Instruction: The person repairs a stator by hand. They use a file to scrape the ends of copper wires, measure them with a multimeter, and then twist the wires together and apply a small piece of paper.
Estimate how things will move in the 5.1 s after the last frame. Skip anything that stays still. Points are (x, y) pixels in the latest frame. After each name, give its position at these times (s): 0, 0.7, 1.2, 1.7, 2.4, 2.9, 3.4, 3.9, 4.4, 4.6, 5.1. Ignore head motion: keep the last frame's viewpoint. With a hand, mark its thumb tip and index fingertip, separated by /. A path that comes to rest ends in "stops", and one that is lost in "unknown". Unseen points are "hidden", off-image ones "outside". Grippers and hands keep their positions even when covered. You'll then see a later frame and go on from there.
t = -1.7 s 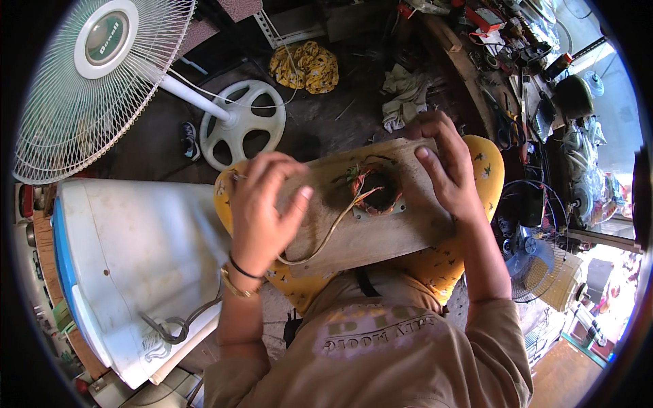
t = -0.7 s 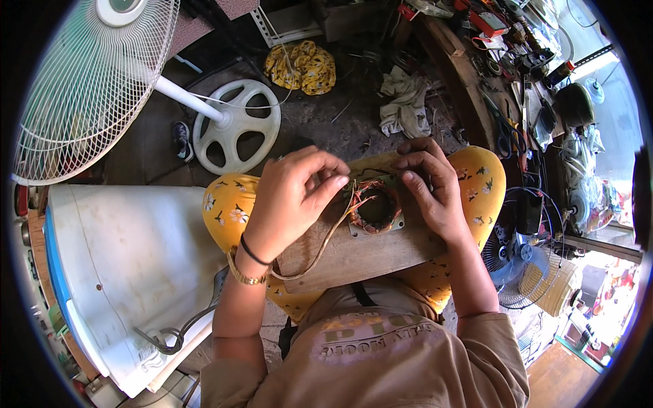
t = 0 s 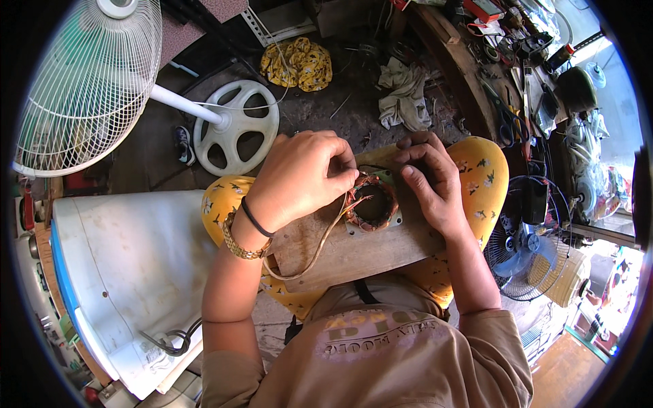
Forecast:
left hand: (350, 176)/(342, 168) (345, 172)/(338, 173) (347, 171)/(340, 170) (331, 171)/(329, 165) (337, 209)/(334, 201) (347, 206)/(340, 201) (342, 206)/(341, 202) (344, 198)/(340, 195) (341, 198)/(335, 197) (343, 202)/(341, 200) (343, 208)/(339, 204)
right hand: (401, 170)/(399, 160) (399, 170)/(397, 161) (398, 171)/(396, 160) (399, 171)/(398, 160) (378, 184)/(374, 172) (370, 191)/(362, 180) (369, 188)/(362, 176) (371, 186)/(368, 175) (374, 186)/(370, 175) (373, 185)/(369, 174) (373, 193)/(371, 179)

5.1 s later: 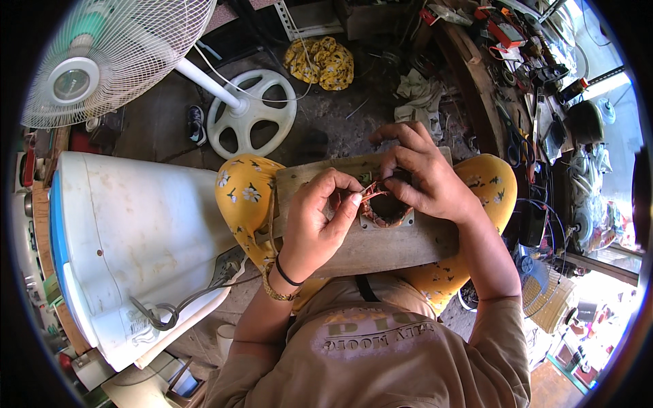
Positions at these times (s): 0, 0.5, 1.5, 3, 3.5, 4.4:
left hand: (360, 197)/(356, 194) (362, 187)/(356, 189) (357, 188)/(354, 191) (367, 180)/(366, 175) (332, 160)/(326, 158) (391, 167)/(383, 164)
right hand: (389, 187)/(389, 173) (379, 194)/(382, 178) (379, 191)/(382, 177) (383, 181)/(385, 170) (382, 180)/(387, 169) (403, 165)/(406, 142)

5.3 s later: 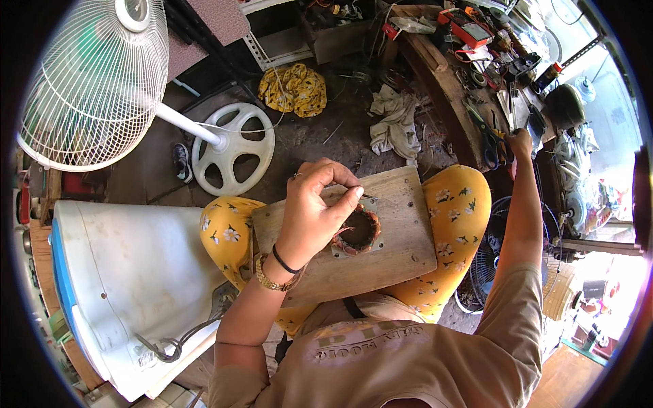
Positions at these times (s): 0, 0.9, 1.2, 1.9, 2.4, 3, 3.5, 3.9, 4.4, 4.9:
flat metal file blade: (512, 118) (366, 174) (365, 177) (377, 178) (407, 156) (377, 172) (401, 146) (379, 171) (418, 176) (390, 194)
right hand: (511, 135)/(518, 133) (369, 193)/(365, 160) (367, 193)/(367, 167) (379, 187)/(374, 163) (395, 157)/(386, 140) (365, 181)/(367, 159) (385, 159)/(385, 142) (368, 177)/(371, 157) (415, 186)/(402, 147) (379, 199)/(383, 176)

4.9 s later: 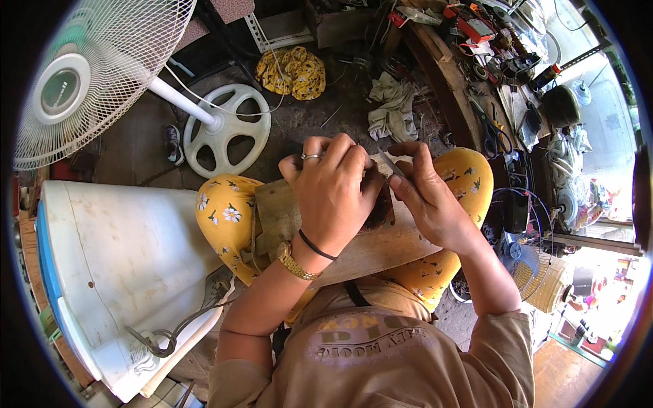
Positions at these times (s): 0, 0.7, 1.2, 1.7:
flat metal file blade: (399, 173) (411, 170) (395, 168) (500, 100)
left hand: (367, 173)/(362, 170) (371, 172)/(366, 167) (372, 173)/(366, 167) (355, 171)/(345, 143)
right hand: (392, 176)/(395, 154) (407, 158)/(406, 142) (389, 173)/(391, 155) (493, 94)/(506, 91)

